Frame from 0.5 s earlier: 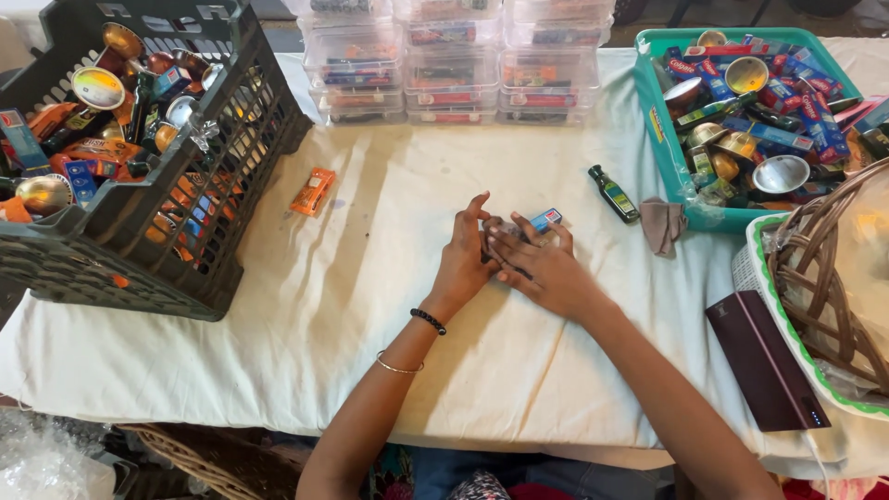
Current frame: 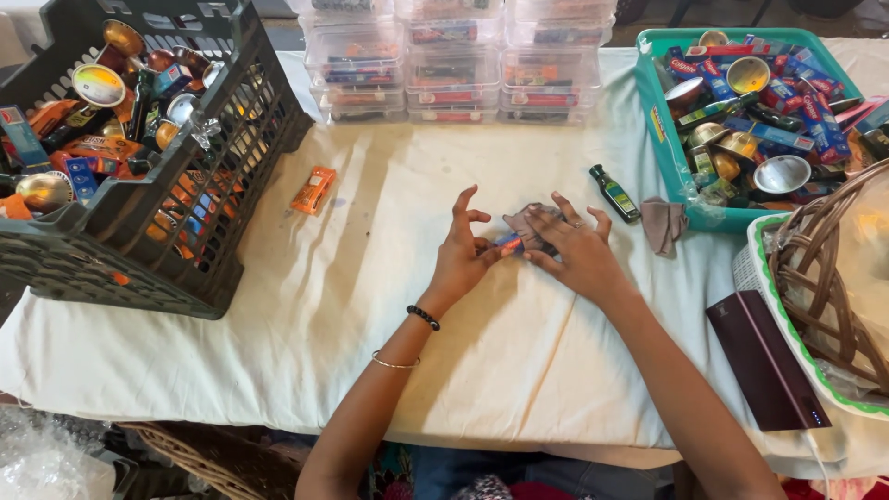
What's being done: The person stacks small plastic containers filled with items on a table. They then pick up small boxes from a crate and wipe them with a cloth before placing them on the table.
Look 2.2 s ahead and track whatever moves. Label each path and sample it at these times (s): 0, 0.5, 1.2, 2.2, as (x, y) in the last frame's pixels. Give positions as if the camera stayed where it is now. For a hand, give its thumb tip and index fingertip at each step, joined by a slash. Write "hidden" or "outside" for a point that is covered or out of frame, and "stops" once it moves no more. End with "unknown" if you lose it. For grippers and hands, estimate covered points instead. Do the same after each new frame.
grey-brown wiping cloth: (533, 224) (536, 222) (517, 232) (512, 231)
left hand: (505, 251)/(473, 189) (501, 262)/(503, 214) (503, 259)/(486, 195) (497, 253)/(465, 187)
right hand: (527, 256)/(529, 214) (531, 250)/(533, 215) (514, 264)/(511, 224) (507, 271)/(503, 232)

